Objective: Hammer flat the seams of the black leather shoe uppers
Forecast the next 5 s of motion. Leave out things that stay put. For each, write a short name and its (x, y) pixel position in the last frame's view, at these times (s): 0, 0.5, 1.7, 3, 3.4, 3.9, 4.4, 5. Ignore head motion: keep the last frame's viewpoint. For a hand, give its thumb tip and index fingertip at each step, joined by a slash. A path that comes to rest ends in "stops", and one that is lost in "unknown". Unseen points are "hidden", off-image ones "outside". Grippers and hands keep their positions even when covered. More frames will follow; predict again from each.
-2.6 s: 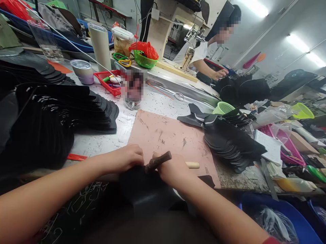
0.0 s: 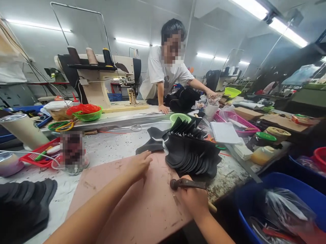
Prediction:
hammer with wooden handle: (190, 185) (187, 185) (191, 192) (208, 193) (174, 188) (173, 186) (171, 183) (168, 189)
black leather shoe upper: (153, 141) (143, 133) (121, 188) outside outside outside outside (144, 238)
left hand: (146, 164)/(151, 162) (135, 128)/(135, 119) (97, 243)/(114, 213) outside (156, 208)/(155, 207) (154, 207)/(159, 206) (151, 208)/(156, 209) (143, 216)/(151, 218)
right hand: (185, 185)/(181, 185) (183, 186)/(179, 184) (184, 191)/(182, 190) (202, 192)/(198, 190) (171, 189)/(168, 191) (168, 189)/(166, 191) (168, 186)/(167, 188) (165, 198)/(164, 200)

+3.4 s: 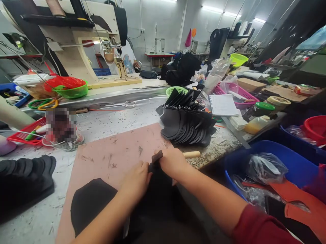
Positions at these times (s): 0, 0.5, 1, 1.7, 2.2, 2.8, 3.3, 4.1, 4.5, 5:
hammer with wooden handle: (166, 157) (165, 155) (163, 152) (160, 157) (158, 162) (154, 168) (151, 175) (146, 184) (143, 188) (137, 190)
black leather shoe upper: (130, 207) (135, 212) (136, 205) (140, 195) (138, 202) (130, 215) (127, 222) (121, 223) (119, 228) (117, 227)
left hand: (148, 173)/(148, 173) (147, 172)/(152, 172) (145, 173)/(149, 174) (138, 180)/(145, 181) (135, 187)/(141, 188) (131, 191)/(139, 193) (124, 196)/(134, 198) (114, 203)/(121, 207) (107, 205)/(120, 208) (106, 205)/(115, 211)
right hand: (162, 157)/(160, 159) (159, 157)/(158, 159) (160, 155)/(159, 157) (157, 164)/(156, 167) unknown

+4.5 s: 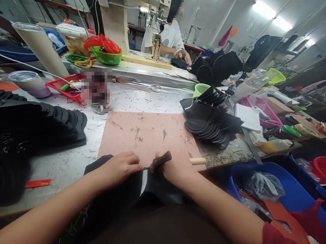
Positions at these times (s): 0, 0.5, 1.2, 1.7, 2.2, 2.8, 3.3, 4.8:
hammer with wooden handle: (168, 161) (163, 160) (176, 159) (170, 156) (163, 151) (151, 152) (145, 146) (196, 144)
black leather shoe upper: (144, 184) (141, 183) (154, 183) (148, 180) (146, 181) (144, 181) (145, 181) hidden
left hand: (136, 164)/(143, 170) (133, 164)/(139, 171) (149, 159)/(153, 165) (142, 158)/(146, 165) (133, 157)/(140, 163) (125, 155)/(131, 162) (116, 169)/(125, 166) unknown
right hand: (161, 161)/(158, 162) (158, 160)/(156, 162) (172, 158)/(168, 157) (165, 157)/(161, 158) (156, 156)/(152, 158) (148, 154)/(144, 155) (139, 150)/(137, 152) (192, 145)/(186, 144)

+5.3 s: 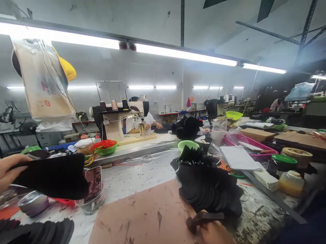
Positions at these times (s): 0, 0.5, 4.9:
hammer with wooden handle: (205, 220) (187, 216) hidden
right hand: (205, 221)/(198, 222) (195, 205)/(184, 194) unknown

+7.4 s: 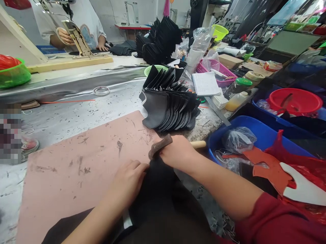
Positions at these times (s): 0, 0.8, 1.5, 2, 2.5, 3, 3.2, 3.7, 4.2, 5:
hammer with wooden handle: (167, 145) (160, 161) hidden hidden (142, 182) (138, 195) (136, 193) (126, 200) (112, 209) (90, 221)
black leather shoe upper: (143, 207) (132, 216) hidden hidden (127, 216) (119, 228) (119, 227) outside outside outside
left hand: (143, 171)/(148, 170) (133, 185)/(139, 186) unknown
right hand: (160, 149)/(159, 150) (151, 165)/(150, 168) unknown

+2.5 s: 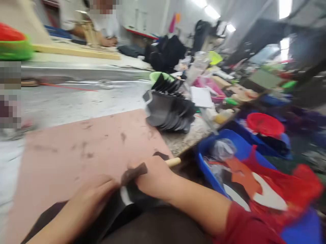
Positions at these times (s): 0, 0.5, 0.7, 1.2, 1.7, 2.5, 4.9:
hammer with wooden handle: (142, 171) (138, 181) (136, 179) (126, 185) (112, 192) (88, 202) hidden
black leather shoe upper: (125, 200) (117, 210) (116, 210) (104, 227) (92, 240) outside hidden
black leather shoe upper: (159, 110) (159, 110) (159, 110) (159, 110) (159, 110) (159, 110) (151, 112)
left hand: (109, 194)/(115, 196) (100, 197)/(116, 198) (98, 199)/(113, 199) (78, 211)/(97, 212) (65, 220)/(78, 224) (37, 241)/(56, 236) (144, 87)/(143, 89)
right hand: (132, 173)/(131, 175) (127, 181)/(127, 185) (127, 182)/(125, 185) (118, 190)/(116, 194) (104, 198)/(102, 201) (83, 207)/(79, 212) unknown

